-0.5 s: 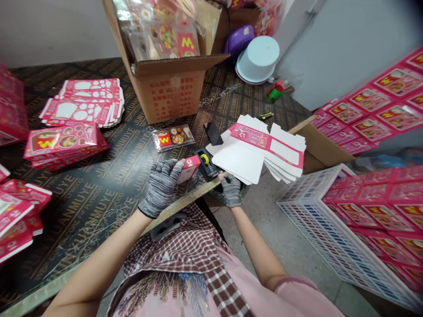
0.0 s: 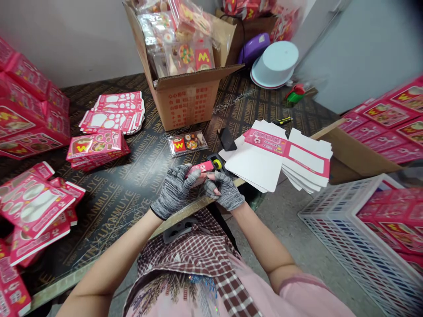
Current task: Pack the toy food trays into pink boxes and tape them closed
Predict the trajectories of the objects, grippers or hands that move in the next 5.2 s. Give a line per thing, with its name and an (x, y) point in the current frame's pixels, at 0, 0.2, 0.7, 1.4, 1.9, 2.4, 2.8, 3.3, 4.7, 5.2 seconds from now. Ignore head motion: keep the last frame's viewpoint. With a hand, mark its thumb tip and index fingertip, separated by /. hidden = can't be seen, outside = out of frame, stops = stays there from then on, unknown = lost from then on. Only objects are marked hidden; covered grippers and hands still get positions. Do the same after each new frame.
pink toy food box: (200, 171) (202, 169) (189, 167) (199, 176) (199, 174) (199, 175) (199, 175) (204, 191) (90, 142) (90, 142)
pink toy food box: (36, 204) (36, 204) (36, 204) (36, 204) (36, 204) (36, 204) (36, 204) (36, 204) (60, 200) (130, 203)
wrapped toy food tray: (187, 143) (187, 143) (187, 143) (187, 143) (187, 143) (187, 143) (187, 143) (187, 143) (182, 145) (174, 169)
left hand: (193, 179)/(198, 171) (201, 176)/(199, 171) (167, 180)/(143, 155) (188, 177)/(198, 169) (190, 177)/(199, 171) (190, 177)/(195, 165) (194, 182)/(198, 173) (197, 194)/(196, 186) (85, 204)/(84, 198) (146, 221)/(151, 188)
right hand: (207, 175)/(202, 181) (207, 175)/(209, 183) (208, 174)/(198, 174) (227, 177)/(228, 177) (230, 181)/(231, 182) (228, 180)/(223, 181) (205, 175)/(197, 183) (199, 191)/(200, 183) (180, 164)/(181, 148) (176, 173)/(174, 155)

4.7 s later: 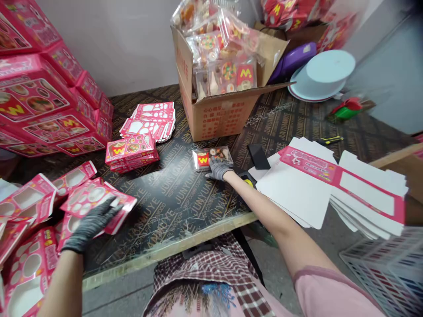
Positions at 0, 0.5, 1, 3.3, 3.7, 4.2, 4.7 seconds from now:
pink toy food box: (102, 203) (161, 216) (160, 207) (213, 215) (212, 220) (213, 219) (222, 219)
wrapped toy food tray: (211, 158) (202, 184) (220, 191) hidden hidden hidden hidden
left hand: (120, 207)/(118, 200) (170, 234)/(177, 199) (173, 220)/(170, 187) (194, 183)/(202, 180) (196, 195)/(192, 189) (196, 193)/(194, 193) (206, 201)/(216, 191)
right hand: (206, 177)/(208, 160) (202, 187)/(201, 167) (212, 186)/(211, 177) (226, 178)/(219, 179) (224, 180)/(221, 179) (219, 183)/(219, 183) (240, 198)/(238, 186)

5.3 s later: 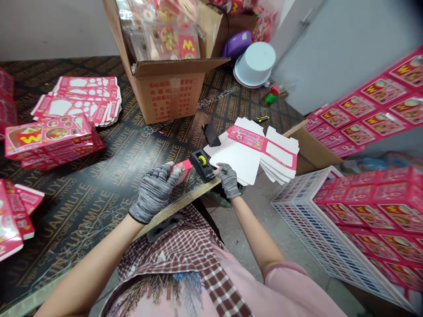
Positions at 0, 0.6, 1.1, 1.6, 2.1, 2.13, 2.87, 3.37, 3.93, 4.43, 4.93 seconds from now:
pink toy food box: (180, 171) (178, 173) (179, 170) (176, 170) (170, 171) (170, 171) (173, 170) (180, 173) (182, 170) (172, 176) (73, 141)
left hand: (171, 178)/(180, 168) (169, 175)/(172, 166) (175, 178)/(176, 172) (147, 175)/(117, 147) (162, 174)/(172, 162) (160, 173)/(169, 161) (167, 170)/(175, 162) (168, 174)/(177, 163) (177, 174)/(177, 168) (137, 180)/(136, 170) (57, 149)/(60, 151)
right hand: (214, 172)/(215, 172) (213, 174)/(207, 175) (187, 168)/(180, 180) (191, 173)/(178, 178) (205, 169)/(206, 159) (210, 167)/(212, 161) (215, 178)/(215, 179) unknown

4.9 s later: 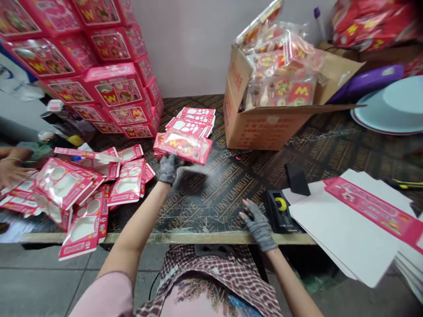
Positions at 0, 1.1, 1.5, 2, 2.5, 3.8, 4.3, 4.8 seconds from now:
pink toy food box: (185, 146) (172, 135) stops
pink toy food box: (128, 181) (191, 188) (196, 190) (205, 192) (204, 190) (209, 215) (235, 205) (235, 207)
wrapped toy food tray: (282, 92) (282, 92) (280, 92) (276, 92) (308, 123) (246, 228) hidden hidden
left hand: (179, 150)/(179, 151) (200, 188)/(193, 174) (197, 207)/(205, 180) (212, 211)/(217, 181) (214, 207)/(209, 174) (215, 239)/(228, 209) (224, 189)/(227, 182) (231, 190)/(234, 184)
right hand: (241, 211)/(241, 201) (276, 145)/(277, 137) unknown

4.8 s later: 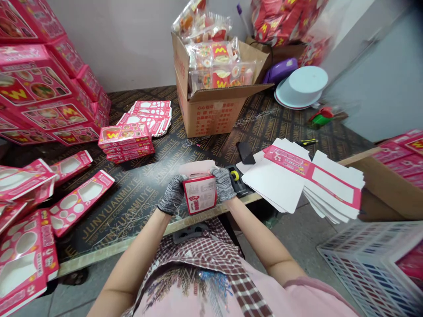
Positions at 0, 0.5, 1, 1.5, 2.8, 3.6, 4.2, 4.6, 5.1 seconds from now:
pink toy food box: (200, 189) (202, 192) (202, 193) (208, 187) (210, 186) (202, 182) (204, 181) (213, 182) (216, 182)
left hand: (189, 174)/(193, 169) (191, 184)/(190, 184) (190, 188)/(192, 187) (205, 182)/(208, 176) (203, 185)/(210, 176) (189, 178)/(174, 159) (197, 179)/(200, 175) (207, 179)/(213, 174) (211, 181)/(217, 173)
right hand: (208, 165)/(209, 171) (217, 172)/(213, 173) (213, 177)/(212, 178) (246, 184)/(246, 186) (221, 182)/(208, 185) (220, 191)/(223, 185) (241, 189)/(242, 190) (245, 194)/(246, 195) (240, 188)/(229, 183)

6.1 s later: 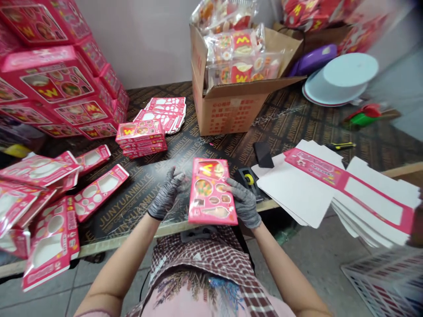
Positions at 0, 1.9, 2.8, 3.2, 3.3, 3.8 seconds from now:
pink toy food box: (211, 190) (133, 127) stops
pink toy food box: (99, 191) (160, 197) (203, 190) (200, 191) (201, 188) (197, 198)
wrapped toy food tray: (243, 70) hidden hidden hidden (226, 162) (237, 173)
left hand: (189, 179)/(185, 168) (167, 214)/(177, 183) (214, 208)/(200, 170) (218, 202)/(198, 171) (218, 203)/(198, 172) (219, 208)/(204, 174)

